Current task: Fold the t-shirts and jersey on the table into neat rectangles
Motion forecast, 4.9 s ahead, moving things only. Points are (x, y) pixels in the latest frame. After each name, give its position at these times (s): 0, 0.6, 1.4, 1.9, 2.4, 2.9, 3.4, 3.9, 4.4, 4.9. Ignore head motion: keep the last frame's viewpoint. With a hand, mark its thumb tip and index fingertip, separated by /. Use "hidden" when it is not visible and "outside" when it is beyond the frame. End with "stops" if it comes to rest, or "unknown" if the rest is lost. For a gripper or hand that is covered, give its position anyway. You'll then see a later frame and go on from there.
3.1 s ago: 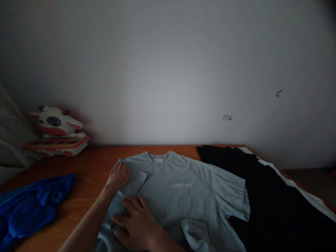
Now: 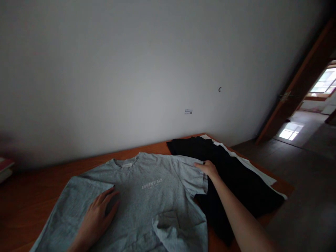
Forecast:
grey t-shirt: (136, 210) (125, 217) (124, 218) (129, 214) (128, 215) (129, 216) (126, 218) (123, 224) (129, 229) (129, 226)
left hand: (117, 203)/(118, 195) (115, 202)/(117, 194) (158, 212)/(162, 202) (164, 208)/(171, 204) (166, 214)/(175, 207) (166, 209)/(168, 196) (151, 198)/(148, 187) (151, 199)/(139, 186) (145, 194)/(136, 185) (94, 213)/(94, 199)
right hand: (195, 164)/(201, 165) (147, 185)/(149, 171) (168, 226)/(164, 224) (190, 203)/(182, 200) (161, 167)/(160, 160) (154, 167)/(159, 159) (159, 181)/(163, 170) (152, 173)/(158, 164) (152, 184)/(157, 171) unknown

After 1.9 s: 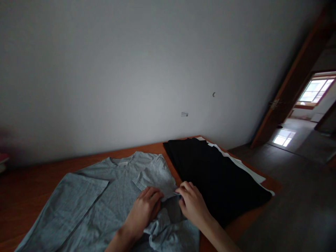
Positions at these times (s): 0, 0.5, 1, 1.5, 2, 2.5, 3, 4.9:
grey t-shirt: (123, 206) (122, 209) (122, 210) (119, 212) (116, 218) (122, 223) (122, 222) (121, 220)
left hand: (158, 202)/(165, 199) (159, 208)/(168, 201) (159, 204)/(162, 191) (145, 193)/(143, 184) (146, 194)/(134, 182) (139, 188)/(131, 181) (88, 207)/(89, 194) outside
right hand: (183, 198)/(175, 195) (157, 165)/(156, 158) (149, 164)/(155, 158) (154, 178)/(158, 168) (148, 170)/(154, 162) (147, 180)/(153, 169) unknown

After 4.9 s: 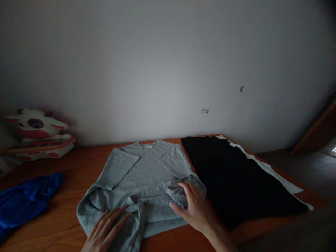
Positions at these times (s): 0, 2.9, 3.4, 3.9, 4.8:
grey t-shirt: (147, 193) (144, 213) (142, 206) (144, 198) (147, 194)
right hand: (173, 200)/(176, 184) (231, 219)/(223, 215) (209, 171)/(202, 165) (189, 161)/(190, 154) (163, 174)/(163, 174)

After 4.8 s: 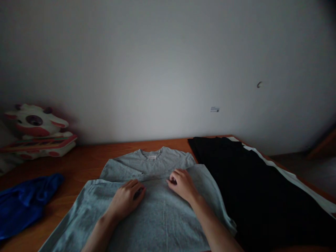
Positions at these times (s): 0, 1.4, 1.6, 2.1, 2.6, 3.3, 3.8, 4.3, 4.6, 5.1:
grey t-shirt: (151, 203) (150, 203) (150, 204) (149, 201) (146, 202) (146, 185) (146, 189) (141, 193) (143, 193) (146, 191)
left hand: (143, 189)/(144, 190) (116, 178)/(105, 174) (112, 177)/(105, 174) unknown
right hand: (169, 180)/(169, 180) (186, 170)/(195, 163) (185, 171)/(195, 163) (200, 171)/(207, 170) (210, 163)/(202, 161) (197, 148)/(197, 143) (212, 192)/(215, 196) (201, 192)/(196, 184) (186, 194)/(187, 183) (186, 195)/(187, 181)

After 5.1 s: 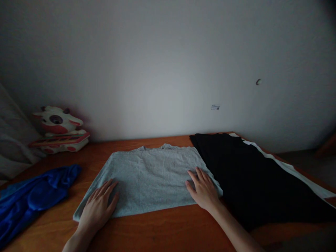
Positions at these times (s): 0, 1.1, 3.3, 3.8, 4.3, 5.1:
grey t-shirt: (152, 178) (151, 175) (160, 186) (184, 173) (240, 146) (251, 172)
left hand: (117, 194)/(116, 182) (114, 189)/(114, 180) (123, 163)/(113, 165) unknown
right hand: (188, 182)/(189, 171) (191, 176)/(192, 167) (187, 158)/(191, 152) (194, 165)/(193, 165) (270, 153)/(269, 152) (231, 161)/(226, 156)

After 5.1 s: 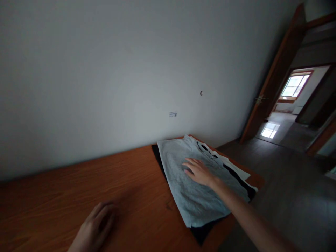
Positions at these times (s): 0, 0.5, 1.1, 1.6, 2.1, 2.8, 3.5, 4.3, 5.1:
grey t-shirt: (198, 181) (197, 179) (158, 212) stops
blue jersey: outside outside outside outside hidden (74, 208) (102, 229) (104, 222) (104, 203)
left hand: (118, 214)/(121, 210) (108, 212)/(107, 208) (66, 207)/(77, 203) (56, 215)/(75, 216) outside (95, 226)/(96, 205) (98, 218)/(98, 202) unknown
right hand: (186, 169)/(183, 164) (194, 153)/(193, 150) (121, 184)/(117, 185) (111, 198)/(115, 197) (112, 199)/(116, 197) (119, 190)/(126, 182) (121, 213)/(109, 220) (138, 177)/(139, 174) (126, 203)/(127, 193)

